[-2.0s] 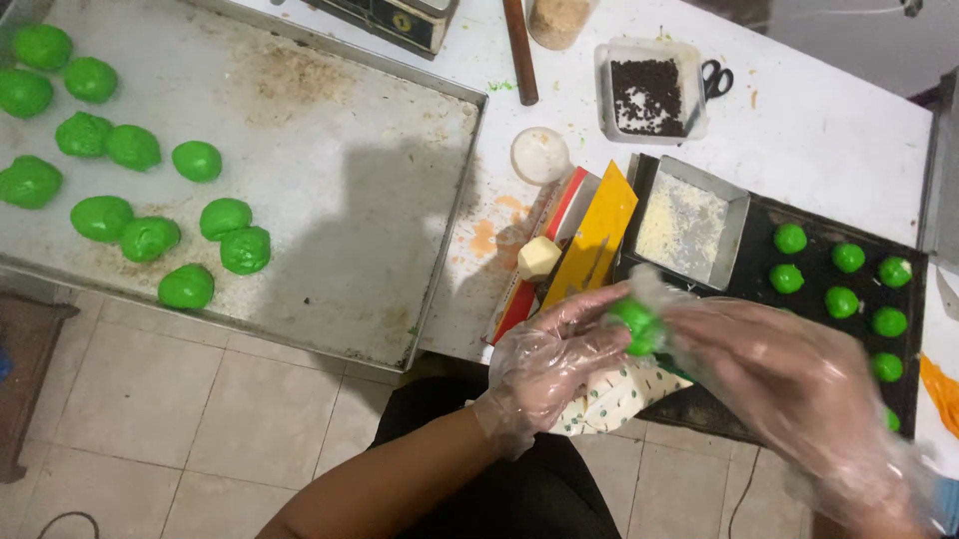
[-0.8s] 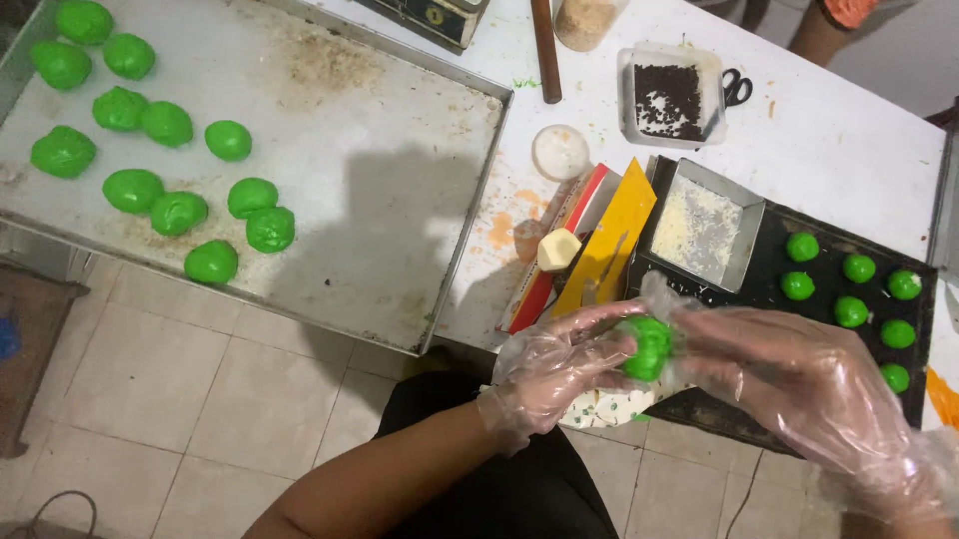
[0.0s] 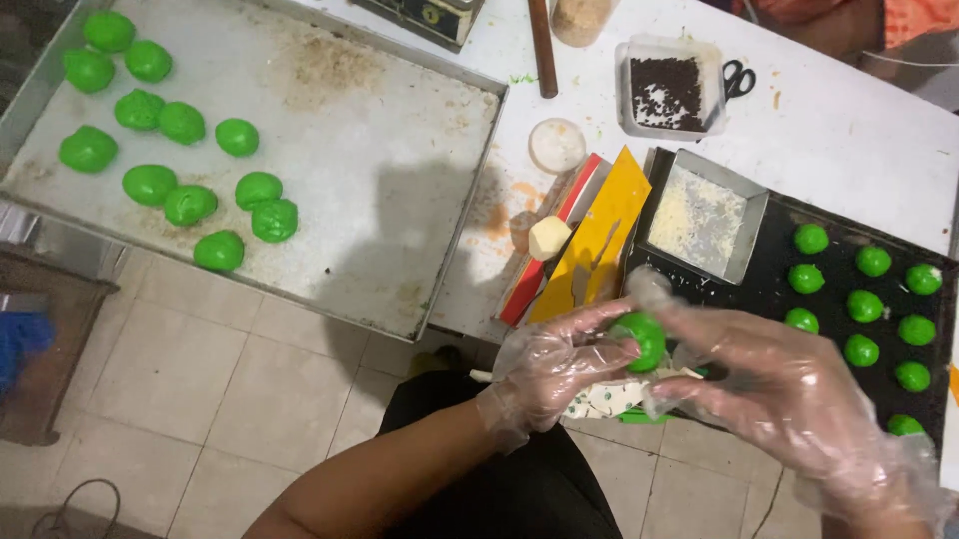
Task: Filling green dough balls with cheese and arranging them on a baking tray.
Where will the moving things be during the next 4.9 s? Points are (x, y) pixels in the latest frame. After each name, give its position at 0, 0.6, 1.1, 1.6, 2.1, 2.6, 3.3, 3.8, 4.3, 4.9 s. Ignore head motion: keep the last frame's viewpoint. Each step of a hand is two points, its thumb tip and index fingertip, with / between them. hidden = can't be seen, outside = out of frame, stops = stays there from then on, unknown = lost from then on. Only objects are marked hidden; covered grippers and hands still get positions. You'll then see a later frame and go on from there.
green dough ball: (640, 341) (755, 397) (762, 425) (667, 418) (571, 393) (574, 386) (697, 409) (692, 377) (611, 362) (545, 386)
left hand: (633, 356)/(642, 305) (751, 404)/(738, 346) (765, 437)/(741, 377) (660, 423)/(654, 373) (564, 401)/(569, 349) (571, 398)/(576, 349) (687, 400)/(675, 368) (709, 381)/(696, 345) (600, 365)/(604, 326) (537, 384)/(561, 335)
right hand: (680, 387)/(666, 318) (808, 425)/(793, 392) (818, 442)/(790, 417) (752, 448)/(719, 419) (632, 416)/(607, 391) (591, 432)/(604, 374) (745, 441)/(723, 395) (735, 388)/(675, 368) (648, 401)/(632, 363) (572, 408)/(569, 380)

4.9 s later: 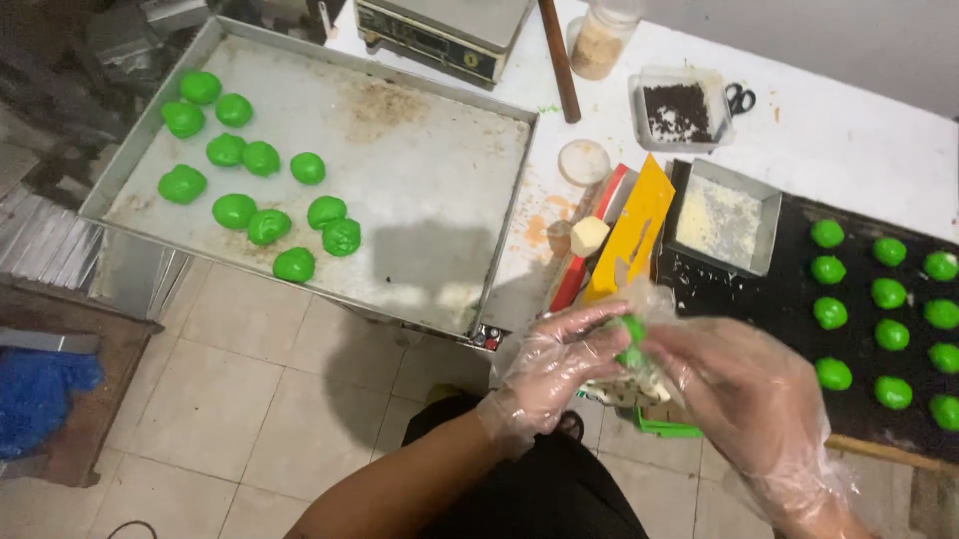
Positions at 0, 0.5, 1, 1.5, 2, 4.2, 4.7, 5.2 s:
green dough ball: (628, 341) (638, 332) (727, 360) (801, 332) (805, 333) hidden hidden (635, 347)
left hand: (624, 336)/(633, 302) (633, 328)/(639, 303) (729, 344)/(704, 321) (808, 326)/(779, 301) (891, 358)/(823, 300) (664, 284)/(702, 276) (648, 302)/(654, 267) (619, 290)/(675, 294)
right hand: (657, 355)/(652, 331) (675, 362)/(653, 328) (771, 359)/(748, 346) (834, 352)/(826, 332) (782, 342)/(753, 313) (692, 289)/(713, 228) (634, 283)/(693, 253) (777, 312)/(761, 269)

